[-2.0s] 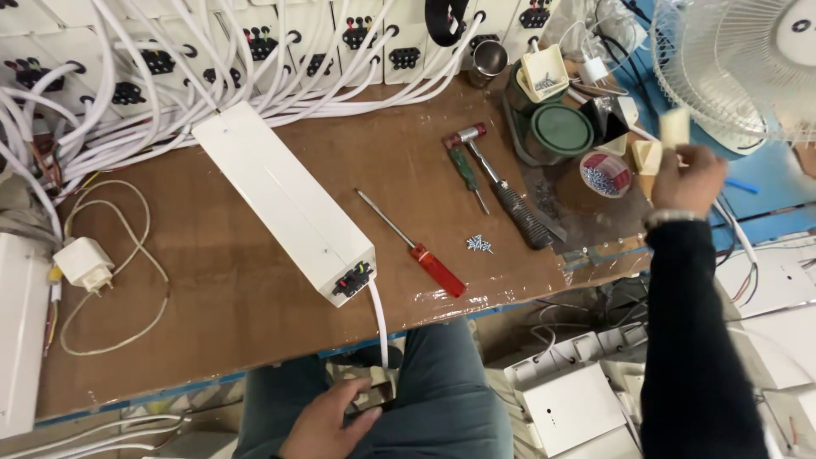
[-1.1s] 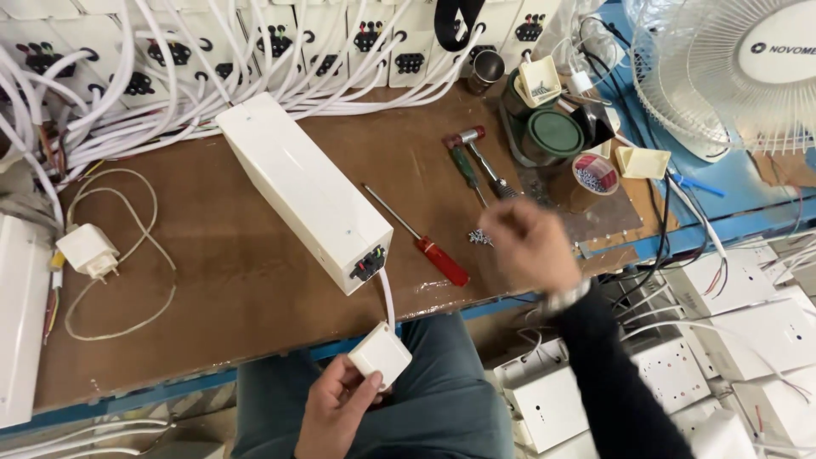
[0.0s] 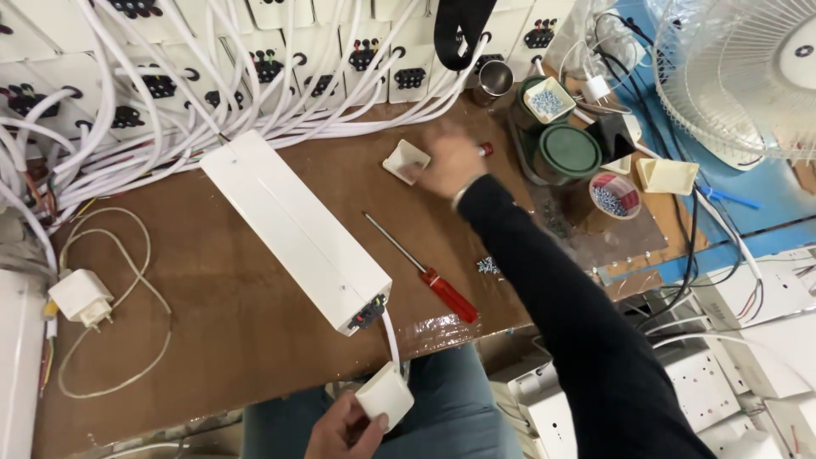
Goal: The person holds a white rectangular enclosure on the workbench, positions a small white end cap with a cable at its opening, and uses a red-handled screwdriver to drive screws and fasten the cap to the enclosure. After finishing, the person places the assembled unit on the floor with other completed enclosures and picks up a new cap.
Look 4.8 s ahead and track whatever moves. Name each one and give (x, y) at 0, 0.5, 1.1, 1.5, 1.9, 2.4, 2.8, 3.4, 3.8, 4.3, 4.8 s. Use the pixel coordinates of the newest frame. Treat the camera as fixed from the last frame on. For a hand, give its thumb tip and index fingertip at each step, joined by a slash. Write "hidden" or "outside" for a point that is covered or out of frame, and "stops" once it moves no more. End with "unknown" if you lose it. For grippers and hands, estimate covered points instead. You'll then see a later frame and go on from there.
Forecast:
small white end cap: (384, 397) (399, 396) (401, 406) (407, 415) (390, 412) (383, 453) outside (335, 434) (270, 435) (255, 444) (266, 440)
red-handled screwdriver: (428, 275) (428, 275) (428, 275) (428, 275) (428, 275) (428, 275) (428, 275) (429, 282) (460, 283) (385, 423) (378, 430)
cream tray full of bluish screws: (548, 101) (550, 98) (450, 236) stops
left hand: (382, 419)/(378, 392) (394, 419)/(389, 400) (400, 430)/(396, 413) (404, 438)/(399, 419) (386, 433)/(379, 405) (362, 403)/(371, 413) (380, 426)/(385, 405) (315, 388)/(326, 377) (239, 391)/(248, 380) (221, 393)/(236, 385) (232, 391)/(248, 382)
right hand: (413, 163)/(434, 131) (536, 120)/(570, 83) (453, 258)/(464, 219) (448, 234)/(449, 221) (455, 229)/(457, 222) (420, 351)/(414, 343) (400, 409)/(393, 414) (432, 308)/(441, 281) (452, 316)/(442, 303) (391, 454)/(383, 422) (382, 441)/(374, 435)

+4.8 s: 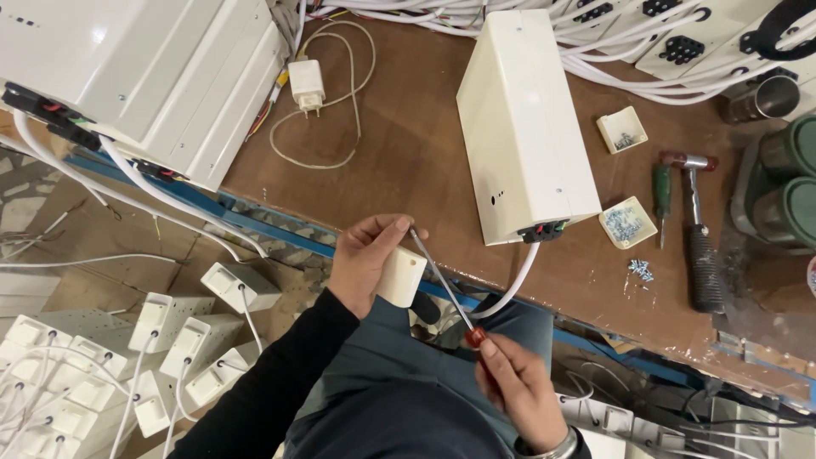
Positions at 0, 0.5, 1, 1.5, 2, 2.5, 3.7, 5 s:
small white end cap: (402, 277) (427, 278) (435, 290) (435, 299) (448, 306) (384, 212) (533, 275) (558, 242)
red-handled screwdriver: (474, 335) (468, 302) (470, 291) (468, 290) (467, 286) (471, 326) (580, 399) (601, 380)
left hand: (402, 223)/(412, 226) (410, 234)/(419, 241) (417, 253)/(421, 254) (414, 272)/(439, 279) (458, 325)/(460, 282) (369, 217)/(381, 208) (521, 289)/(520, 259) (584, 283)/(600, 287)
right hand: (488, 344)/(475, 336) (468, 317)/(456, 314) (462, 309)/(456, 304) (458, 310)/(459, 297) (461, 314)/(463, 289) (472, 343)/(475, 322) (573, 412)/(579, 390) (631, 388)/(593, 382)

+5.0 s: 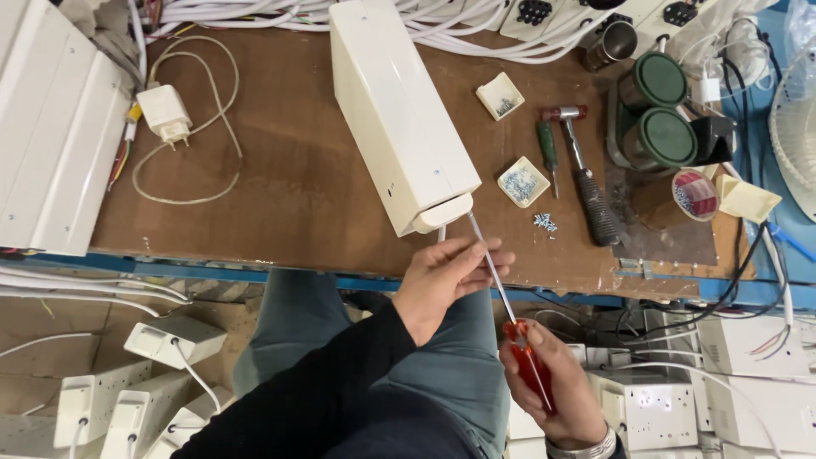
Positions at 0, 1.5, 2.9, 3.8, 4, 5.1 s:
red-handled screwdriver: (515, 329) (511, 331) (511, 328) (548, 345) (555, 346) (479, 359)
left hand: (472, 246)/(491, 246) (437, 224)/(448, 222) (431, 225)/(442, 221) (439, 254)/(451, 248) (442, 260)/(456, 257) (404, 248)/(418, 249)
right hand: (535, 329)/(506, 334) (515, 356)/(507, 340) (519, 339)/(516, 327) (555, 354)/(537, 349) (564, 354)/(543, 350) (492, 365)/(473, 361)

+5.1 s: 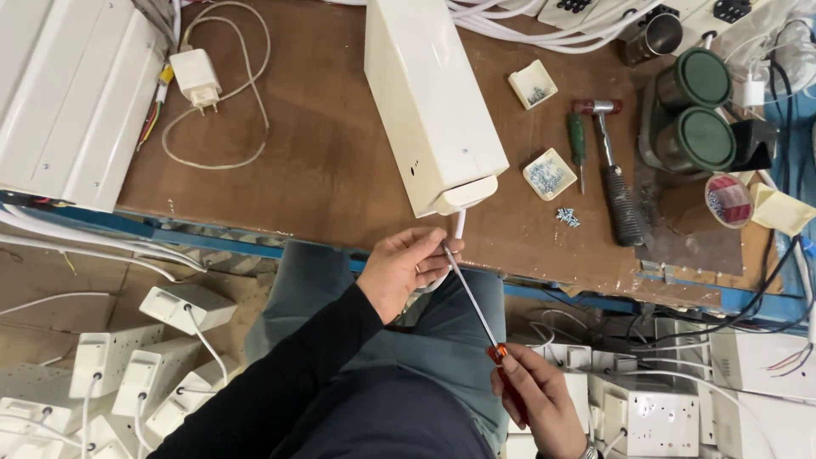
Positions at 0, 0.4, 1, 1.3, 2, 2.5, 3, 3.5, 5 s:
red-handled screwdriver: (498, 352) (494, 349) (494, 347) (496, 345) (501, 323) (490, 322) (493, 333) (486, 335) (494, 344)
left hand: (433, 234)/(447, 236) (426, 232)/(442, 233) (434, 234)/(448, 235) (443, 205)/(459, 211) (457, 211)/(466, 210) (455, 210)/(457, 206) (456, 237)/(474, 248) (452, 240)/(468, 243) (467, 240)/(480, 244)
right hand: (512, 359)/(492, 353) (504, 357)/(488, 349) (500, 359)/(489, 348) (503, 356)/(494, 343) (501, 335)/(508, 316) (500, 330)/(483, 322) (492, 356)/(486, 339) (503, 355)/(479, 360) (518, 362)/(483, 378)

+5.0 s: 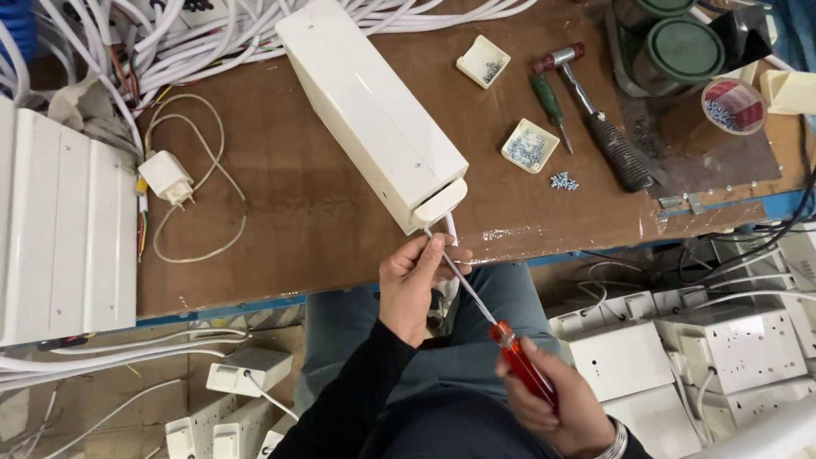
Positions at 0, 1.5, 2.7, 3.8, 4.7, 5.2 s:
right hand: (530, 343)/(501, 370) (520, 363)/(517, 363) (521, 359)/(510, 361) (508, 369)/(521, 344) (509, 355)/(494, 367) (500, 356)/(496, 368)

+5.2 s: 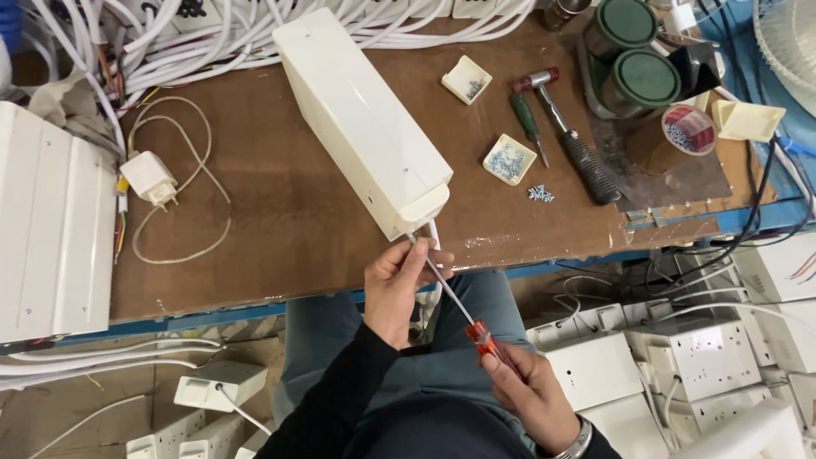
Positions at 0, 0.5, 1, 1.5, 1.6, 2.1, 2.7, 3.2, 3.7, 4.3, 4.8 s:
red-handled screwdriver: (477, 331) (478, 334) (476, 334) (524, 322) (527, 320) (533, 310) (522, 317) (521, 313) stops
left hand: (420, 244)/(436, 242) (423, 248)/(438, 247) (423, 249)/(439, 249) (464, 230)/(485, 230) (466, 227)/(486, 226) (460, 221)/(481, 222) (461, 221)/(479, 224) (451, 217)/(469, 220) (450, 215)/(469, 220) (444, 213)/(461, 215) (425, 205)/(433, 201)
right hand: (488, 359)/(483, 372) (485, 362)/(488, 356) (487, 362)/(477, 369) (531, 350)/(538, 329) (533, 347)/(541, 324) (533, 335)/(549, 304) (550, 322)/(519, 347) (528, 342)/(530, 318) (552, 323)/(514, 336) (520, 344)/(532, 313) (532, 337)/(524, 314)

